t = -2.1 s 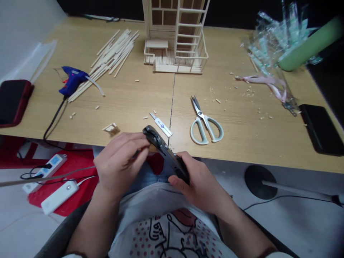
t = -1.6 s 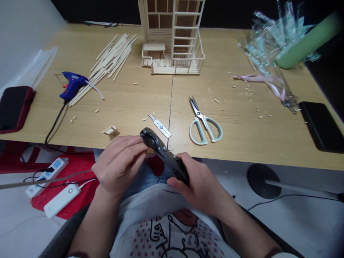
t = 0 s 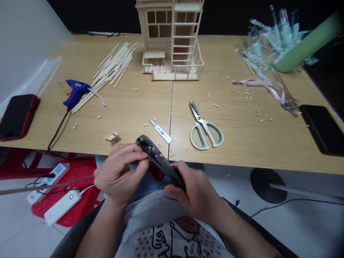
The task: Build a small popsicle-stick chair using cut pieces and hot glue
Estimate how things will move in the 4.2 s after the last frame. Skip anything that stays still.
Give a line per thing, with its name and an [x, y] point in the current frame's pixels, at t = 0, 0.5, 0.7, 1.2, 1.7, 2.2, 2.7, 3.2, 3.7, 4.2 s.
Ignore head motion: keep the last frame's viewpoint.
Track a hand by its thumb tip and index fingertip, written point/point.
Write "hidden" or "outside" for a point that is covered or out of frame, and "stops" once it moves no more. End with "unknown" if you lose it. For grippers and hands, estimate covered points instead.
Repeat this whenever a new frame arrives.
black cutting pliers: [161, 162] [161, 162] [161, 160] [165, 153] [242, 122] [247, 121] stops
white-handled scissors: [203, 128] [203, 128] [203, 128] [203, 128] [203, 128] [201, 125] [170, 175] [144, 196] [143, 190] [131, 175]
short wooden stick piece: hidden hidden hidden [141, 147] [132, 147] [135, 150] [114, 157] [116, 160] [118, 156] [117, 145]
left hand: [145, 152]/[145, 156] [147, 153]/[147, 156] [148, 151]/[148, 154] [140, 148]/[138, 152] [129, 148]/[123, 148] [132, 152]/[129, 156] [113, 159]/[107, 162] [116, 161]/[108, 165] [114, 157]/[105, 158] [111, 144]/[112, 131]
right hand: [164, 184]/[168, 172] [165, 180]/[168, 170] [166, 178]/[169, 169] [170, 171]/[173, 170] [235, 130]/[256, 122] [199, 137]/[207, 130] [175, 189]/[173, 176] [151, 217]/[145, 209] [150, 206]/[144, 204] [128, 187]/[142, 188]

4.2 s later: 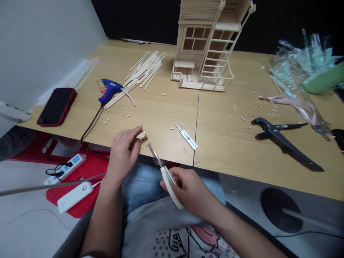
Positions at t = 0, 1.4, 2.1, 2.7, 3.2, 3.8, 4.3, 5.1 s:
black cutting pliers: [278, 138] [278, 138] [278, 138] [278, 138] [278, 138] [278, 138] [288, 144] [205, 169]
white-handled scissors: [166, 173] [162, 170] [162, 169] [170, 175] [190, 181] [223, 138] stops
short wooden stick piece: [148, 143] hidden hidden [149, 141] [161, 141] [184, 148] [185, 148] [191, 152]
left hand: [141, 141]/[144, 129] [141, 140]/[142, 133] [140, 140]/[142, 133] [131, 144]/[129, 138] [159, 142]/[157, 142] [189, 149]/[182, 151] [189, 151]/[179, 156] [195, 151]/[185, 158]
right hand: [157, 185]/[169, 189] [154, 179]/[167, 184] [154, 178]/[166, 183] [164, 191]/[175, 192] [192, 194]/[198, 194] [262, 141]/[269, 119] [270, 139]/[282, 123] [209, 193]/[198, 182]

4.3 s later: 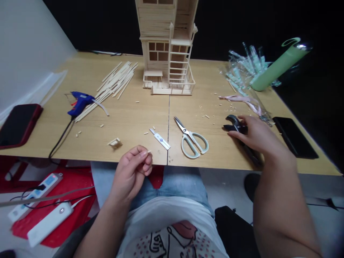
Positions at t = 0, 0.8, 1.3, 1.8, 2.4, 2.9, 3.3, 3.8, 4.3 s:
black cutting pliers: [242, 135] [170, 167] [162, 167] [162, 164] [161, 164] [163, 162] [163, 167] [161, 167] [159, 168]
short wooden stick piece: [148, 151] [155, 154] [152, 153] [152, 152] [151, 152] [151, 152] hidden hidden hidden
left hand: [151, 153]/[146, 159] [157, 152]/[151, 160] [155, 152]/[147, 159] [154, 151]/[148, 158] [153, 151]/[147, 157] [150, 155]/[149, 155] [150, 158]/[149, 159] stops
right hand: [230, 133]/[236, 118] [172, 187]/[168, 180] [158, 190]/[159, 183] [160, 184]/[161, 183] [159, 180]/[158, 179] [161, 180]/[162, 182] [160, 186]/[162, 179] [161, 184]/[164, 173] [160, 184]/[165, 176]

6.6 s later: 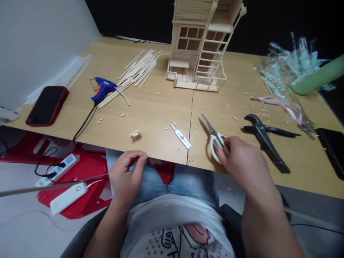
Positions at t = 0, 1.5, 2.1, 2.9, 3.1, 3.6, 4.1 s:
white-handled scissors: [216, 139] [166, 181] [153, 170] [154, 171] [155, 171] stops
short wooden stick piece: [147, 153] [146, 148] [139, 140] stops
left hand: [144, 156]/[145, 156] [137, 150]/[133, 145] [134, 137]/[136, 132] [134, 138]/[135, 135] stops
right hand: [216, 148]/[222, 147] [161, 197]/[164, 195] [143, 182]/[153, 184] [144, 183]/[156, 185] [146, 182]/[160, 185] [150, 180]/[163, 184] [148, 179]/[164, 183]

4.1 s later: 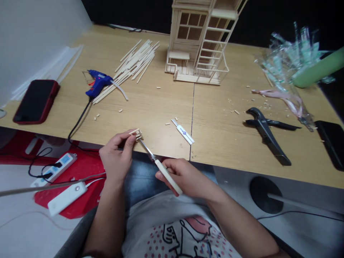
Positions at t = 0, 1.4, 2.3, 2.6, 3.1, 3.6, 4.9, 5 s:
black cutting pliers: [267, 131] [267, 131] [267, 131] [267, 131] [267, 131] [274, 128] [186, 160] [186, 158]
white-handled scissors: [160, 166] [160, 167] [179, 175] [202, 155] [218, 131] stops
short wooden stick piece: [138, 138] [139, 138] [154, 139] [155, 138] [178, 148] [173, 148] hidden hidden
left hand: [134, 136]/[135, 133] [135, 137]/[136, 134] [150, 142]/[150, 141] [154, 139]/[152, 140] [179, 147]/[174, 152] [176, 148]/[168, 155] [183, 143]/[171, 153] [183, 142]/[172, 152]
right hand: [152, 177]/[167, 180] [151, 175]/[165, 180] [174, 189]/[182, 188] [199, 169]/[206, 163] [245, 135]/[250, 120] [274, 138]/[278, 125] [184, 181]/[185, 174] [185, 179]/[186, 174]

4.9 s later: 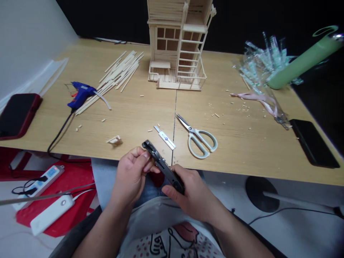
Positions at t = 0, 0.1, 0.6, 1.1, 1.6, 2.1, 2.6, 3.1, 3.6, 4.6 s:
black cutting pliers: [164, 167] [164, 165] [166, 164] [170, 165] [168, 168] [165, 169] [164, 167] [170, 162] [164, 168] [163, 171]
left hand: [156, 151]/[147, 162] [157, 151]/[149, 161] [159, 150]/[152, 159] [156, 152]/[153, 157] [155, 157]/[151, 158] [152, 159]/[146, 160] [152, 158]/[146, 159] [156, 156]/[150, 157] [148, 156]/[147, 155] [144, 159]/[145, 159]
right hand: [161, 189]/[164, 182] [162, 187]/[165, 181] [165, 184]/[170, 178] [169, 180]/[169, 185] [169, 189]/[170, 190] [162, 192]/[170, 183] [163, 188]/[171, 181] [176, 182]/[170, 186] [163, 190]/[171, 182] [163, 195]/[172, 184]

